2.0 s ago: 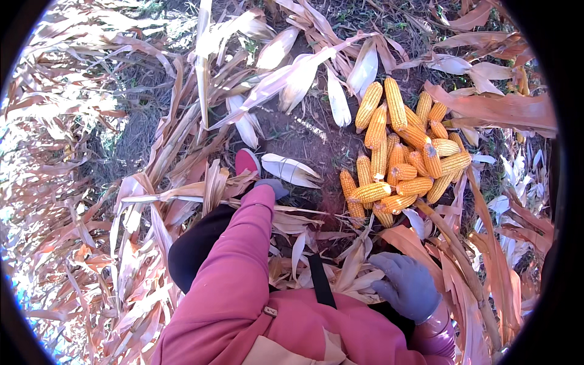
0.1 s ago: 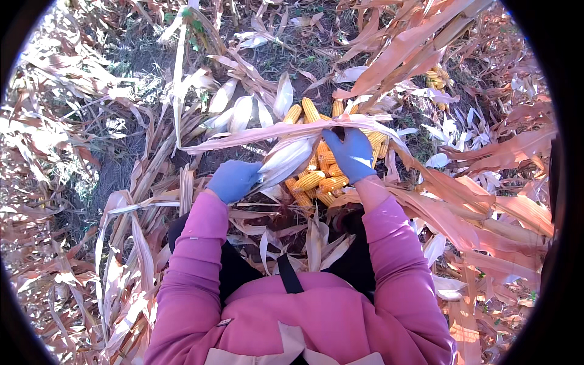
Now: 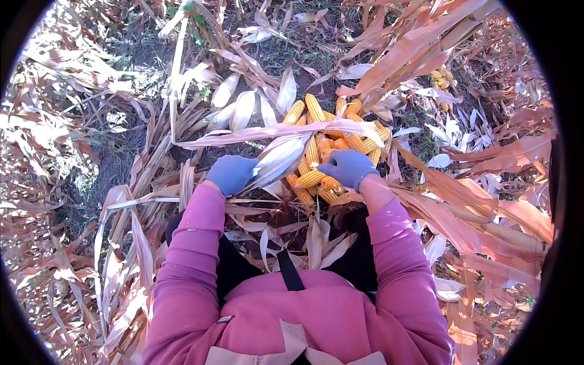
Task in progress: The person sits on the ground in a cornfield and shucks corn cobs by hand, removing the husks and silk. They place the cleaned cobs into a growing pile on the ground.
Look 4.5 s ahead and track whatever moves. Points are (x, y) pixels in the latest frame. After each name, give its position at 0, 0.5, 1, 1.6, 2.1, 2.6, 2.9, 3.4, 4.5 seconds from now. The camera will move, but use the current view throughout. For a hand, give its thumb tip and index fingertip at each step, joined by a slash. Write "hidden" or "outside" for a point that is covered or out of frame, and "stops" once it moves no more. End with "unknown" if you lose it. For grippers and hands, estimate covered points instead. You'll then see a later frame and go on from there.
ear of corn: (279, 160) (284, 201) (277, 138) (281, 143) (265, 144) (227, 140) (228, 141) (231, 130) (325, 127)
pale dry corn husk: hidden hidden hidden hidden hidden (259, 178) (263, 177) (269, 163) (296, 162)
left hand: (255, 175)/(255, 170) (269, 194)/(270, 192) (260, 127)/(260, 119) (271, 128)/(271, 125) (240, 119)/(246, 116) (194, 111)/(206, 106) (198, 111)/(204, 105) (205, 104)/(210, 102) (286, 187)/(291, 179)
right hand: (322, 169)/(332, 161) (297, 221)/(291, 190) (279, 156)/(280, 141) (277, 136)/(281, 125) (282, 138)/(278, 134) (272, 210)/(272, 201) (286, 216)/(276, 210) (325, 154)/(322, 139) (335, 101)/(329, 106)

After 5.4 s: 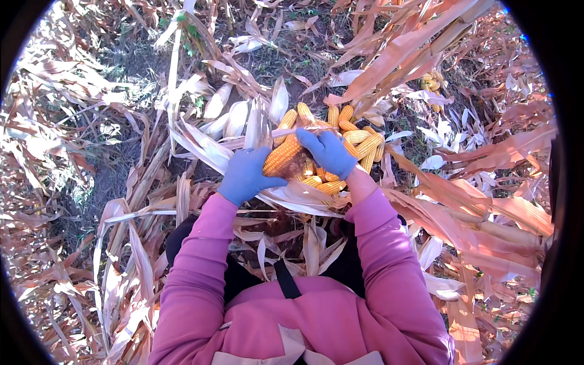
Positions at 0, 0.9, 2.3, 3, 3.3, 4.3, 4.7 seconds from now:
ear of corn: (283, 154) (256, 135) (259, 142) (271, 157) (262, 152) (260, 145) (251, 149)
pale dry corn husk: (265, 185) (249, 180) (263, 190) (262, 195) (254, 191) (261, 187) (265, 188)
left hand: (284, 182)/(268, 159) (266, 145)/(254, 138) (263, 150)/(263, 143) (277, 169)/(272, 152) (271, 165)/(258, 146) (272, 157)/(262, 141) (259, 148)/(258, 136)
right hand: (298, 133)/(303, 149) (291, 177)/(281, 161) (280, 183)/(276, 179) (295, 153)/(285, 134) (293, 157)/(291, 153) (279, 151)/(283, 147) (286, 147)/(286, 143)

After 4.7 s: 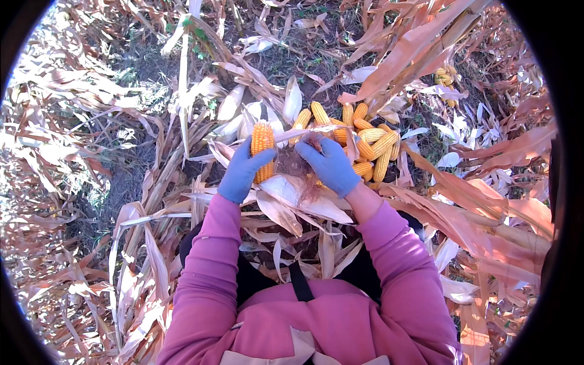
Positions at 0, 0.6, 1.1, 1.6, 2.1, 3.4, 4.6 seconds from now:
ear of corn: (263, 151) (265, 157) (311, 185) (204, 149) (208, 156) (326, 148) (326, 148)
pale dry corn husk: (278, 190) (282, 208) (280, 227) (279, 246) (289, 256) (311, 245) (284, 234)
left hand: (271, 151)/(270, 137) (272, 150)/(275, 143) (317, 188)/(306, 166) (180, 132)/(200, 136) (172, 136)/(210, 132) (322, 157)/(317, 151) (257, 140)/(245, 135)
right hand: (298, 148)/(298, 143) (267, 193)/(271, 168) (270, 199)/(273, 188) (262, 234)/(269, 227) (273, 262)/(265, 252) (320, 262)/(308, 251) (314, 224)/(308, 212)

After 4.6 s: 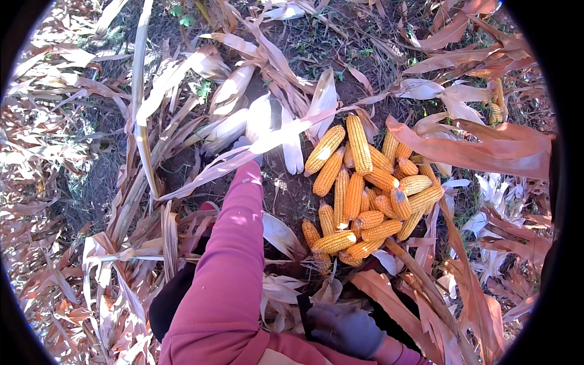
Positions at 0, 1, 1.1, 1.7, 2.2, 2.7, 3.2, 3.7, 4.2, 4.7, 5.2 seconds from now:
ear of corn: (259, 120) (230, 299) (229, 305) (264, 222) (279, 214) (283, 212) (269, 215) (187, 206) (220, 232) (228, 235) (239, 232)
shucked yellow corn cob: (367, 245) (367, 245) (367, 245) (367, 245) (367, 245) (367, 245) (367, 245) (367, 245) (367, 245) (368, 238) (382, 246)
left hand: (261, 142)/(247, 132) (227, 341)/(224, 313) (221, 342)/(221, 317) (229, 247)/(233, 218) (251, 230)/(271, 202) (233, 227)/(247, 200) (247, 236)/(265, 220) (111, 194)/(143, 186) (253, 287)/(250, 262) (271, 299)/(265, 285) (274, 297)/(266, 276)
right hand: (315, 335)/(311, 315) (262, 355)/(257, 313) (254, 360)/(247, 316) (283, 296)/(300, 244) (304, 270)/(312, 231) (302, 270)/(306, 239) (305, 274)/(308, 238) (258, 339)/(255, 332) (342, 296)/(349, 281) (354, 246)/(352, 234) (391, 247)/(408, 228)

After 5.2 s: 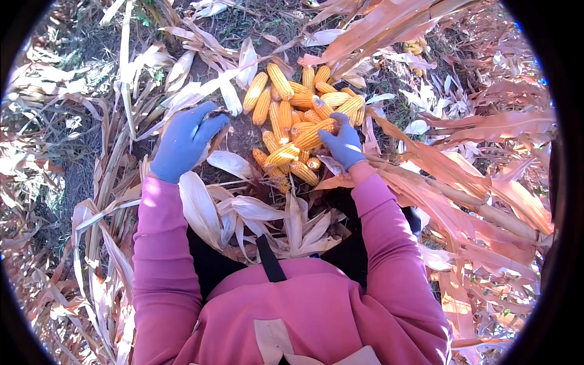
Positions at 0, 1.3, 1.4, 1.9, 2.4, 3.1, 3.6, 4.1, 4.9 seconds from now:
ear of corn: (199, 141) (184, 126) (188, 128) (198, 131) (215, 128) (245, 106) (265, 108) (263, 130) (244, 185)
shucked yellow corn cob: (315, 134) (306, 128) (310, 124) (315, 120) stops
left hand: (221, 121)/(216, 121) (170, 91)/(181, 87) (174, 91)/(185, 88) (188, 95)/(196, 93) (172, 83)/(190, 80) (254, 111)/(247, 105) (267, 124)/(258, 113) (247, 129)/(254, 120) (228, 178)/(239, 169)
right hand: (323, 133)/(331, 117) (305, 146)/(319, 135) (310, 143)/(324, 132) (312, 140)/(314, 128) (252, 150)/(258, 123) (249, 130)/(261, 119) (273, 109)/(281, 105) (278, 126)/(285, 123) (279, 166)/(274, 170)

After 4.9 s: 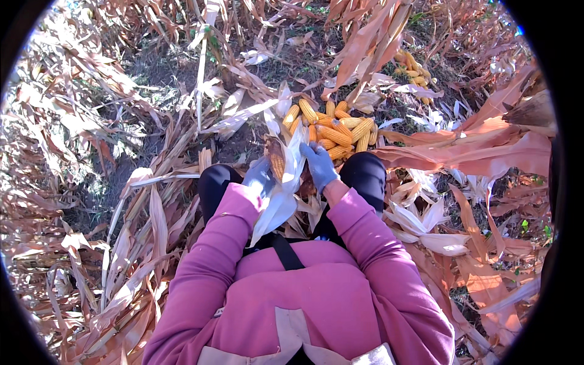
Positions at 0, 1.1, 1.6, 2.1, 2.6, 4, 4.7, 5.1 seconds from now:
ear of corn: (278, 162) (274, 150) (285, 159) (240, 141) (281, 160) (269, 156) (287, 157) (281, 166)
left hand: (267, 157)/(275, 152) (260, 148)/(265, 145) (270, 152)/(276, 151) (229, 138)/(234, 134) (268, 151)/(273, 149) (247, 147)/(252, 147) (276, 158)/(273, 144) (263, 151)/(268, 151)
right hand: (303, 145)/(300, 151) (279, 160)/(290, 141) (301, 138)/(296, 138) (297, 166)/(301, 156) (293, 152)/(295, 143) (284, 166)/(290, 148) (281, 168)/(286, 149) (279, 177)/(280, 156)

